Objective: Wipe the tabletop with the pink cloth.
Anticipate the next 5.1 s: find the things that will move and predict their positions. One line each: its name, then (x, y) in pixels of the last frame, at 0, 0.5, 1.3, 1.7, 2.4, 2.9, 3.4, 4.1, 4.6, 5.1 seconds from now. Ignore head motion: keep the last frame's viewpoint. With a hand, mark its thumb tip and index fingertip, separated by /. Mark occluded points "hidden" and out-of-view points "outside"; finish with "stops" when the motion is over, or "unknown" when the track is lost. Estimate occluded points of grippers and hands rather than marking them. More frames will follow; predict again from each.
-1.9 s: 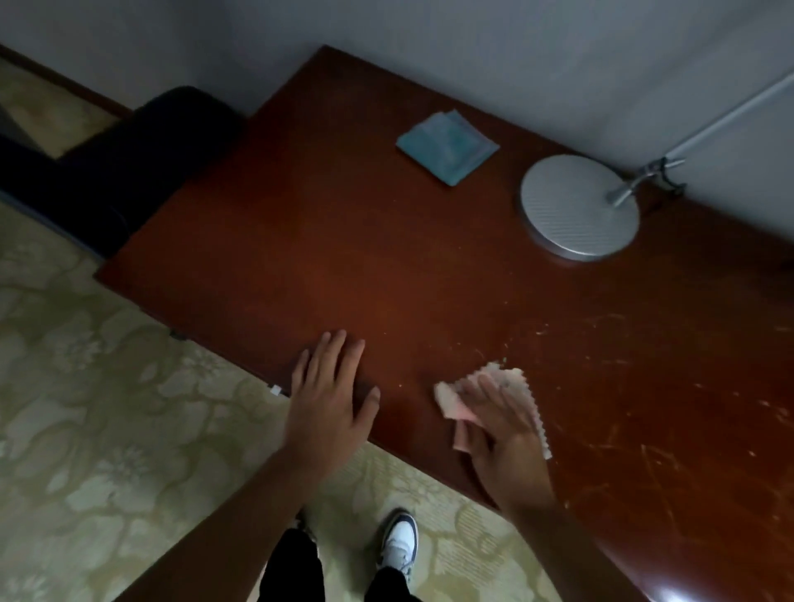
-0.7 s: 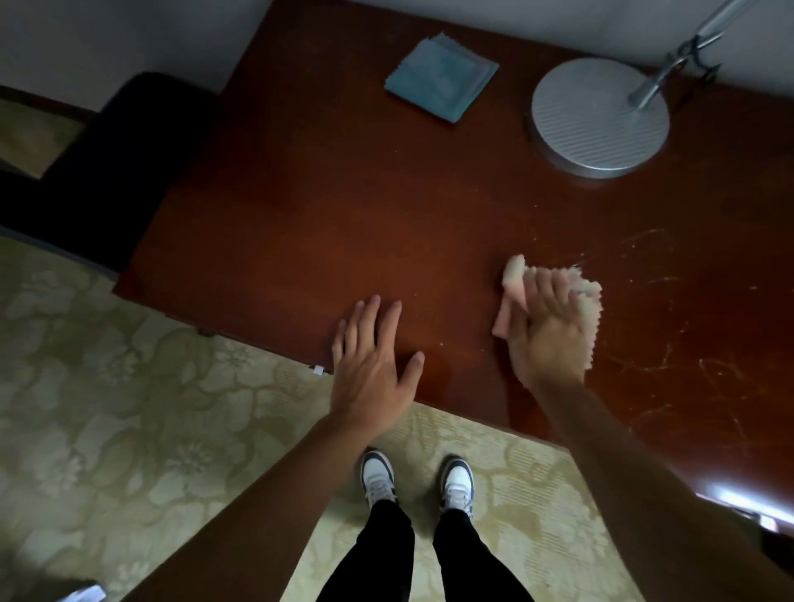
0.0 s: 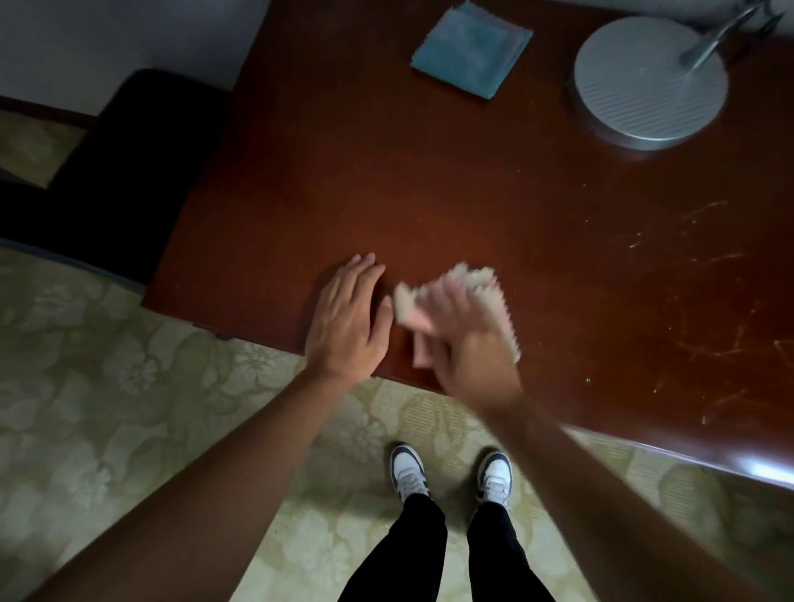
pink cloth: (459, 315) (443, 330) (504, 279) (507, 290) (487, 248) (467, 287) (435, 279) (462, 225) (445, 334) (648, 359)
left hand: (385, 295)/(377, 265) (373, 293)/(377, 270) (370, 295)/(374, 273) (368, 301)/(374, 273) (380, 301)/(377, 261) (381, 298)/(373, 257) (371, 298)/(361, 257) (367, 293)/(358, 260) stops
right hand: (433, 327)/(427, 294) (415, 347)/(412, 314) (489, 290)/(477, 262) (492, 300)/(479, 276) (472, 261)/(460, 235) (445, 301)/(428, 273) (413, 295)/(399, 267) (449, 235)/(439, 207) (417, 351)/(405, 320) (628, 369)/(635, 337)

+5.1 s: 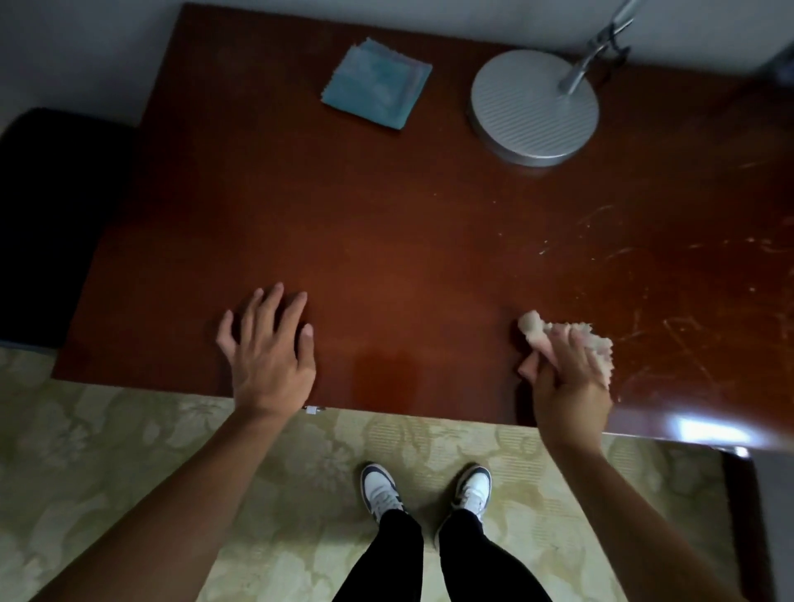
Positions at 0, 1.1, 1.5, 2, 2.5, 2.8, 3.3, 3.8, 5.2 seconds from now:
pink cloth: (567, 353) (619, 382) (671, 374) (579, 384) (589, 380) (539, 379) (557, 378) (576, 382) (620, 367)
left hand: (305, 325)/(297, 298) (486, 353)/(500, 327) (517, 358)/(526, 324) (476, 371)/(483, 322) (476, 370)/(479, 321) (477, 370)/(478, 322) (476, 370)/(479, 321) (476, 370)/(480, 321) (479, 358)/(475, 318)
right hand: (552, 364)/(555, 334) (596, 386)/(602, 357) (657, 368)/(654, 344) (564, 394)/(558, 364) (566, 382)/(569, 355) (512, 379)/(516, 356) (528, 378)/(543, 352) (549, 382)/(558, 353) (591, 360)/(603, 331)

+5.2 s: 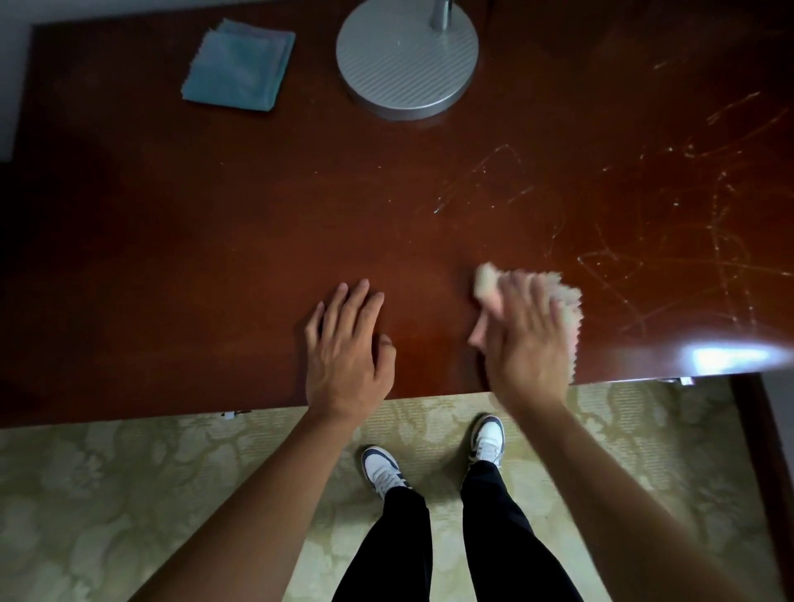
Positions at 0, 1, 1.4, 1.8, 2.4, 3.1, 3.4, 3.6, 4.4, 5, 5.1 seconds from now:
pink cloth: (527, 317) (480, 227) (474, 190) (445, 158) (376, 163) (326, 110) (326, 141) (372, 193) (261, 212) (447, 168) (468, 161)
left hand: (381, 335)/(375, 294) (410, 254)/(390, 228) (408, 253)/(389, 230) (389, 252)/(375, 227) (330, 263)/(307, 246) (325, 209)/(300, 196) (320, 209)/(299, 193) (318, 211)/(297, 193) (223, 282)/(203, 262) (342, 258)/(332, 231) (342, 256)/(332, 234)
right hand: (496, 315)/(508, 282) (459, 247)/(448, 212) (454, 205)/(443, 174) (426, 165)/(412, 141) (360, 170)/(346, 148) (305, 109)/(301, 91) (308, 155)/(294, 139) (360, 209)/(338, 189) (248, 234)/(223, 218) (446, 158)/(450, 129) (451, 156)/(454, 137)

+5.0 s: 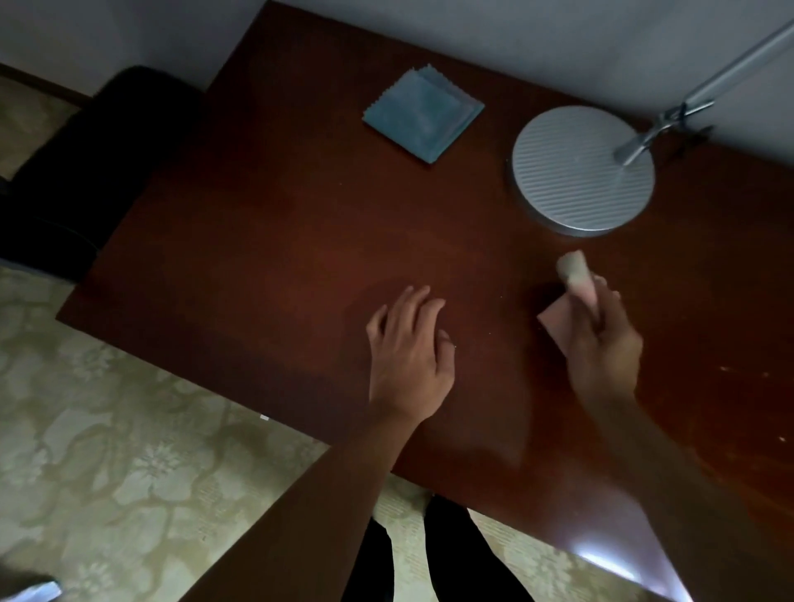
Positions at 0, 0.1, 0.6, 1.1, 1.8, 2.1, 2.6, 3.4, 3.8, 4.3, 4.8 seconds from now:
pink cloth: (574, 302) (595, 300) (501, 340) (501, 295) (554, 313) (451, 426) (483, 303) (526, 304) (520, 330) (530, 308) (531, 313)
left hand: (438, 334)/(439, 304) (439, 331)/(436, 304) (428, 315)/(421, 293) (413, 318)/(411, 303) (425, 350)/(426, 326) (412, 349)/(415, 327) (397, 346)/(400, 327) (461, 340)/(455, 306) (465, 341)/(454, 312) (465, 340)/(449, 311) (463, 343)/(447, 311)
right hand: (580, 295)/(595, 268) (582, 290)/(591, 269) (492, 347)/(496, 307) (481, 297)/(476, 269) (528, 309)/(536, 282) (419, 440)/(419, 392) (460, 306)/(459, 279) (507, 305)/(497, 283) (496, 335)/(484, 310) (511, 313)/(500, 285) (514, 318)/(502, 293)

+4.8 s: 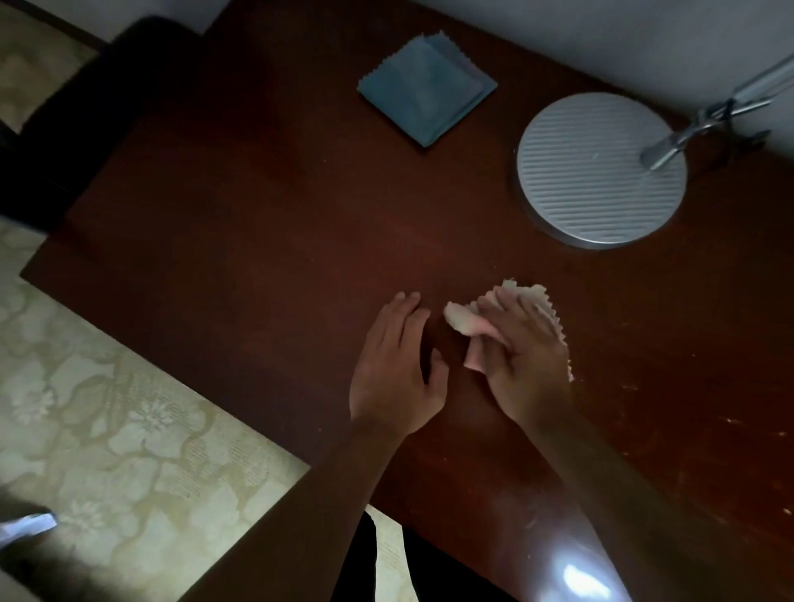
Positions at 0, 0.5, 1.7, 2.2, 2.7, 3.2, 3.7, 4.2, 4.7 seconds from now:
pink cloth: (511, 329) (513, 353) (523, 397) (504, 374) (405, 250) (343, 171) (329, 134) (289, 241) (315, 438)
left hand: (433, 352)/(422, 314) (433, 348)/(421, 313) (435, 348)/(422, 312) (436, 349)/(425, 315) (274, 319)/(270, 291) (264, 292)/(244, 266) (263, 290)/(245, 265) (235, 303)/(234, 264) (252, 361)/(266, 316)
right hand: (491, 331)/(483, 302) (486, 355)/(485, 327) (498, 402)/(487, 365) (482, 378)/(478, 342) (389, 249)/(382, 225) (318, 173)/(310, 155) (309, 132)/(305, 115) (269, 245)/(256, 231) (298, 449)/(283, 415)

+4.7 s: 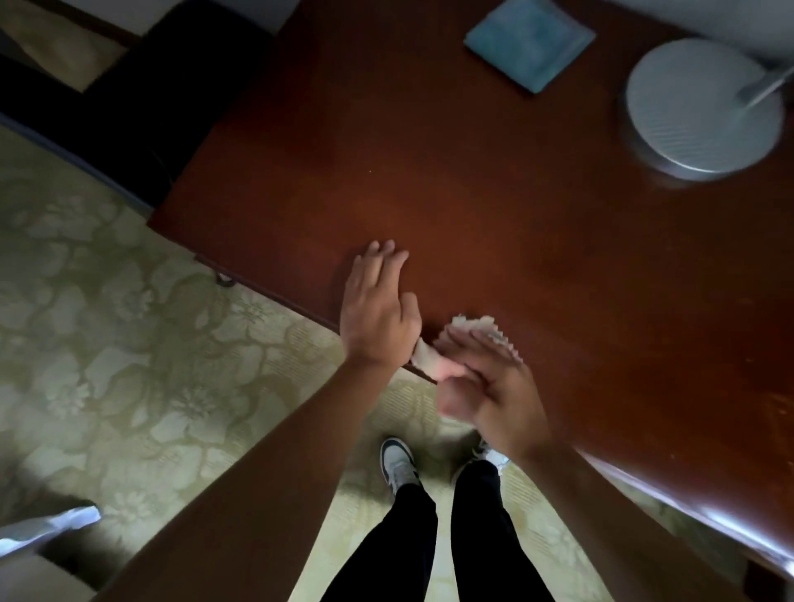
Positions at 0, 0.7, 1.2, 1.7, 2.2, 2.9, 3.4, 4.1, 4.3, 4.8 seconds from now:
pink cloth: (469, 360) (509, 390) (471, 370) (404, 170) (369, 149) (247, 175) (276, 250) (693, 374) (768, 417) (788, 432)
left hand: (396, 294)/(400, 254) (416, 317)/(417, 277) (410, 305)/(413, 273) (332, 267)/(319, 231) (297, 272)/(271, 238) (191, 311)/(181, 279) (232, 279)/(234, 260) (637, 356)/(645, 320) (707, 385)/(696, 350) (755, 376)/(718, 338)
right hand: (451, 373)/(435, 341) (497, 402)/(491, 367) (458, 380)/(465, 333) (384, 168)/(384, 155) (354, 142)/(353, 134) (227, 176)/(226, 170) (268, 263)/(252, 246) (664, 382)/(672, 342) (736, 420)/(748, 383) (756, 439)/(771, 398)

